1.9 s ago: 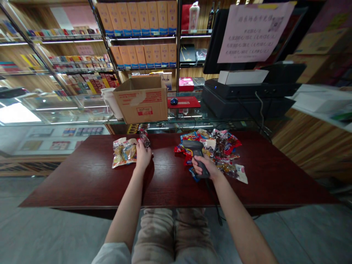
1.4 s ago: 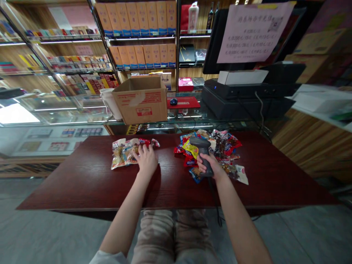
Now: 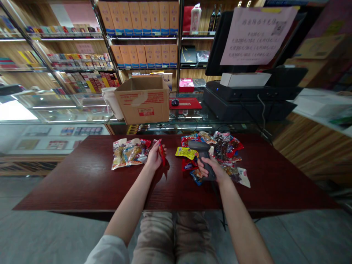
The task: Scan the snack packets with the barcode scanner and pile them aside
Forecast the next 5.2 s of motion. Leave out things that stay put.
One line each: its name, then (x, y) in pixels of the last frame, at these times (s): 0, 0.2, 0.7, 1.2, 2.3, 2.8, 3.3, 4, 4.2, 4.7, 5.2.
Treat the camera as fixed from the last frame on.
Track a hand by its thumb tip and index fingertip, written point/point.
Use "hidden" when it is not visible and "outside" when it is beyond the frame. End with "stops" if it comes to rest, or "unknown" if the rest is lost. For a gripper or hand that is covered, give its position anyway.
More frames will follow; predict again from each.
black barcode scanner: (203, 153) (201, 154) (200, 155) (199, 155) (217, 149) (211, 151) (209, 150) (201, 155) (202, 154) (206, 152) (212, 149)
red snack packet: (162, 153) (159, 153) (162, 156) (164, 156) (143, 153) stops
yellow snack packet: (185, 153) (185, 153) (185, 153) (185, 153) (185, 153) (185, 153) (184, 152) (174, 147) (175, 147) (162, 137) (143, 145)
left hand: (160, 140)/(162, 141) (150, 138)/(164, 145) (156, 138)/(168, 148) (159, 139)/(168, 149) (180, 155)/(175, 147) (177, 154)/(175, 149) (182, 153)/(176, 147) (175, 148)/(172, 144) (176, 149)/(173, 143) (162, 141)/(161, 134) (140, 141)/(134, 138)
right hand: (201, 158)/(202, 161) (199, 160)/(200, 162) (197, 161)/(194, 160) (196, 163)/(194, 160) (212, 153)/(213, 155) (206, 155)/(209, 159) (205, 156)/(208, 158) (197, 160)/(202, 165) (198, 161)/(201, 164) (201, 157)/(204, 161) (208, 155)/(210, 158)

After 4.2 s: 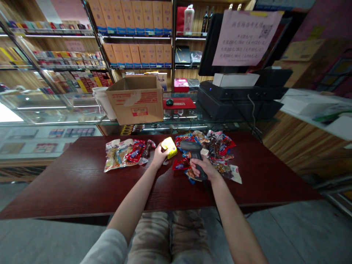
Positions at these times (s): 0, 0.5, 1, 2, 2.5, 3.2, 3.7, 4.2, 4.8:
black barcode scanner: (195, 153) (199, 151) (205, 148) (210, 147) (197, 152) (196, 153) (193, 156) stops
yellow snack packet: (169, 147) (156, 137) (137, 146) stops
red snack packet: (181, 139) (181, 139) (181, 139) (181, 139) (168, 144) (159, 149) (160, 149) (158, 147) (142, 140)
left hand: (171, 149)/(168, 143) (156, 142)/(155, 135) (134, 142)/(128, 139) (173, 140)/(174, 142) (167, 153)/(165, 145) (158, 144)/(164, 147) (163, 148)/(162, 140) (162, 146)/(161, 140) (142, 146)/(140, 136)
right hand: (191, 160)/(195, 163) (194, 157)/(197, 160) (201, 154)/(203, 157) (205, 150)/(207, 154) (195, 157)/(197, 161) (194, 159)/(195, 162) (191, 162)/(192, 164) (189, 165)/(189, 164) (191, 162)/(195, 166)

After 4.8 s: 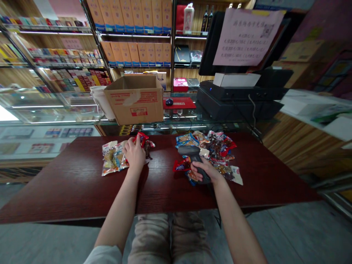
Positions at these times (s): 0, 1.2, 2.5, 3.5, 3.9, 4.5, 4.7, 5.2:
black barcode scanner: (195, 157) (218, 148) (191, 150) (192, 151) (197, 149) (220, 144) (220, 144) (216, 146)
blue-edged snack packet: (184, 139) hidden (160, 150) (164, 152) (143, 142) (148, 162) stops
blue-edged snack packet: hidden hidden (185, 138) (185, 138) (185, 138) (185, 138) (185, 138) (178, 134)
right hand: (193, 163)/(196, 167) (216, 151)/(213, 152) (190, 155)/(186, 156) (189, 157)/(188, 157) (194, 154)/(192, 154) (217, 148)/(217, 151) (217, 149)/(215, 151) (213, 150)/(213, 153)

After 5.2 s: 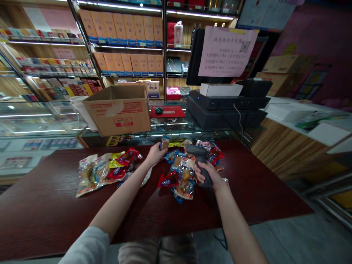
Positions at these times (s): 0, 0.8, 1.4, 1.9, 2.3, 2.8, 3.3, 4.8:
black barcode scanner: (201, 158) (175, 169) (224, 157) (223, 161) (213, 162) (183, 159) (180, 163) (202, 155)
blue-edged snack packet: (164, 144) (149, 163) (113, 161) (113, 176) stops
red snack packet: (167, 180) (167, 180) (167, 180) (168, 175) (153, 162) (151, 157) (155, 159) (126, 174)
left hand: (167, 151)/(163, 149) (151, 171)/(148, 166) (120, 165)/(114, 157) (170, 178)/(167, 172) (159, 163)/(150, 154) (154, 163)/(150, 150) (157, 166)/(150, 150) (171, 159)/(166, 154)
right hand: (198, 163)/(199, 165) (170, 177)/(171, 176) (221, 158)/(215, 156) (221, 163)/(215, 161) (211, 168)/(206, 166) (179, 167)/(181, 168) (176, 169)/(180, 174) (199, 158)/(197, 158)

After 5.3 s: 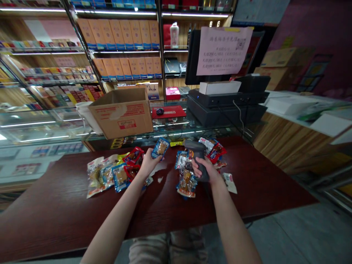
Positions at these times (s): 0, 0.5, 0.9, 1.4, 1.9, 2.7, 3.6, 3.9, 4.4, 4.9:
black barcode scanner: (199, 154) (189, 159) (201, 154) (219, 148) (217, 151) (194, 155) (186, 162) (187, 162) (191, 161) (225, 154)
blue-edged snack packet: (161, 148) (162, 155) (137, 155) (133, 160) stops
yellow snack packet: (177, 144) (177, 144) (177, 144) (177, 144) (177, 144) (162, 152) (158, 156) (158, 155) (125, 155) (124, 157)
left hand: (162, 156)/(157, 153) (161, 164)/(157, 161) (139, 160)/(133, 154) (161, 153)/(159, 148) (176, 145)/(177, 144) (156, 158)/(159, 151) (154, 161)/(158, 157) (151, 160)/(157, 156) (129, 159)/(126, 155) (166, 157)/(164, 153)
right hand: (196, 158)/(194, 159) (185, 165)/(190, 171) (198, 157)/(196, 158) (217, 151)/(215, 152) (215, 155)/(209, 153) (191, 162)/(193, 164) (184, 171)/(185, 171) (185, 170)/(187, 172) (189, 167)/(193, 172) (221, 156)/(219, 157)

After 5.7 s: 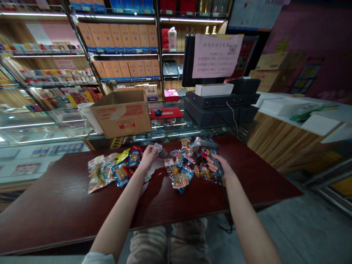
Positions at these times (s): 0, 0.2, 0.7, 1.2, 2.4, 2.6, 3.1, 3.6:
black barcode scanner: (213, 152) (201, 153) (180, 157) (175, 163) (197, 150) (207, 145) (214, 147) (210, 148)
clear packet of dark snack: (162, 153) (156, 156) (152, 156) (151, 157) (115, 158) (119, 162) stops
small clear packet of brown snack: (186, 144) (186, 144) (186, 144) (186, 144) (186, 144) (186, 144) (186, 143) (177, 140)
left hand: (159, 148)/(157, 149) (150, 151)/(152, 152) (144, 153)/(149, 150) (146, 153)/(151, 153) (129, 158)/(132, 156) (134, 162)/(134, 159) (184, 145)/(180, 145) (179, 144)/(176, 140)
right hand: (211, 155)/(209, 156) (198, 157)/(199, 160) (179, 162)/(181, 165) (173, 169)/(171, 169) (193, 153)/(196, 157) (204, 149)/(205, 151) (212, 150)/(209, 150) (209, 151)/(204, 150)

